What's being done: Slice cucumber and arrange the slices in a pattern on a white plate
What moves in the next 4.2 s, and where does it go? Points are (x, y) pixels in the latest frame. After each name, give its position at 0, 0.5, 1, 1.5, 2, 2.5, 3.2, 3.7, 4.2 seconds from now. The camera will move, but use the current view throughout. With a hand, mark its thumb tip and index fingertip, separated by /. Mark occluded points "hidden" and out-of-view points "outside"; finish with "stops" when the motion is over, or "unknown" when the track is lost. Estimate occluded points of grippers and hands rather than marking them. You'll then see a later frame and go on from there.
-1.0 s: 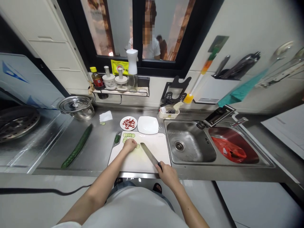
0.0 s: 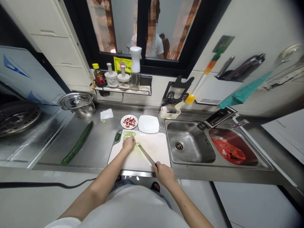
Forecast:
right hand: (155, 165)/(157, 167) (153, 162)/(155, 164) (152, 161)/(154, 163) (153, 161)/(155, 163) (154, 158)/(156, 159) (153, 159)/(155, 160) (155, 161)/(157, 162) (157, 166)/(159, 166) (158, 164)/(160, 166)

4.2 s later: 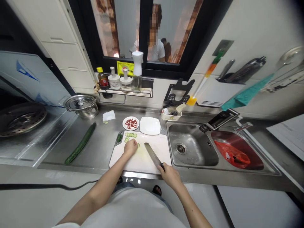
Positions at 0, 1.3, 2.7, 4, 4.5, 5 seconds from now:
thin cucumber slice: (138, 146) hidden (126, 143) stops
thin cucumber slice: (135, 136) (135, 136) (140, 146) stops
left hand: (136, 144)/(136, 145) (129, 139)/(130, 137) (137, 146)/(138, 144) (136, 144)/(136, 143) stops

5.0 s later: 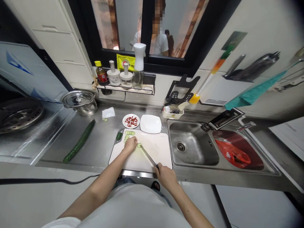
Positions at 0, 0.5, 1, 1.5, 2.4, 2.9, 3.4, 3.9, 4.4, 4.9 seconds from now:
kitchen knife with black handle: (151, 159) (151, 159) (149, 157) (149, 156) (150, 155) (150, 155) (152, 159) (157, 159) (157, 158) (156, 157)
thin cucumber slice: (139, 146) (140, 146) (139, 146) (139, 146) (139, 146) (139, 146) (139, 145) (140, 146) (132, 146) (126, 144)
left hand: (136, 143)/(136, 141) (136, 143)/(136, 141) (136, 143)/(136, 141) (136, 143)/(136, 141) (137, 143)/(136, 141) (136, 143)/(136, 141) (136, 143)/(137, 142) (138, 145)/(138, 144) (131, 145)/(130, 146) (123, 143)/(123, 144)
right hand: (156, 167)/(158, 169) (155, 166)/(157, 167) (155, 164)/(156, 165) (155, 164)/(156, 165) (155, 162)/(157, 163) (155, 161)/(157, 162) (158, 167)/(160, 168) (162, 167)/(163, 170) stops

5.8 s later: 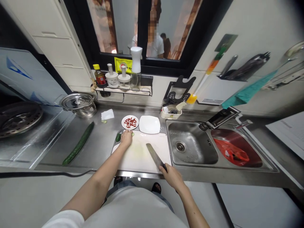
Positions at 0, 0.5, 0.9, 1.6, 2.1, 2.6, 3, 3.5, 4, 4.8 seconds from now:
kitchen knife with black handle: (157, 158) (156, 157) (154, 159) (152, 161) (152, 161) (151, 160) (151, 159) (152, 161) (152, 160) (151, 158)
thin cucumber slice: (133, 134) (135, 138) (140, 148) stops
left hand: (132, 134)/(132, 133) (133, 137)/(134, 136) (138, 147)/(139, 144) (136, 145)/(137, 143) stops

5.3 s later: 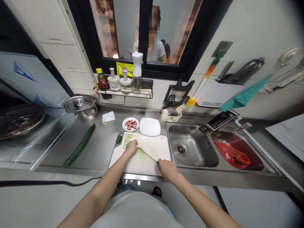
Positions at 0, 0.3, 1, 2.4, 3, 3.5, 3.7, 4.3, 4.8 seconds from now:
kitchen knife with black handle: (152, 158) (152, 159) (158, 157) (156, 156) (157, 154) (158, 156) (158, 156) (154, 160) (152, 160)
thin cucumber slice: (140, 150) (140, 150) (141, 149) (125, 149) hidden hidden hidden (124, 150) (124, 150)
thin cucumber slice: (131, 136) (131, 136) (131, 136) (131, 136) (131, 136) (132, 137) (138, 142) (140, 148) (140, 148)
left hand: (137, 148)/(137, 145) (137, 147)/(137, 145) (138, 148)/(139, 149) (122, 149)/(123, 147) (130, 136)/(130, 135) (131, 136)/(132, 135) (135, 141)/(136, 139) (137, 146)/(139, 144) (136, 146)/(138, 144)
right hand: (158, 164)/(160, 164) (158, 166)/(160, 166) (163, 165)/(165, 168) (160, 164)/(162, 167) (161, 162)/(163, 165) (163, 164)/(164, 167) (162, 165)/(164, 168) (159, 168)/(161, 170) (158, 168)/(160, 171)

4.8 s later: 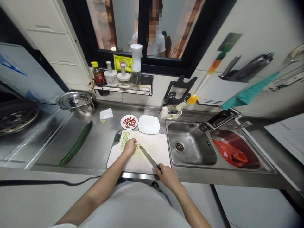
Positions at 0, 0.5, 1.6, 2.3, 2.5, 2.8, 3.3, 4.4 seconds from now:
right hand: (157, 168)/(159, 170) (157, 168)/(159, 169) (155, 165)/(157, 166) (155, 163)/(157, 162) (156, 163)/(157, 163) stops

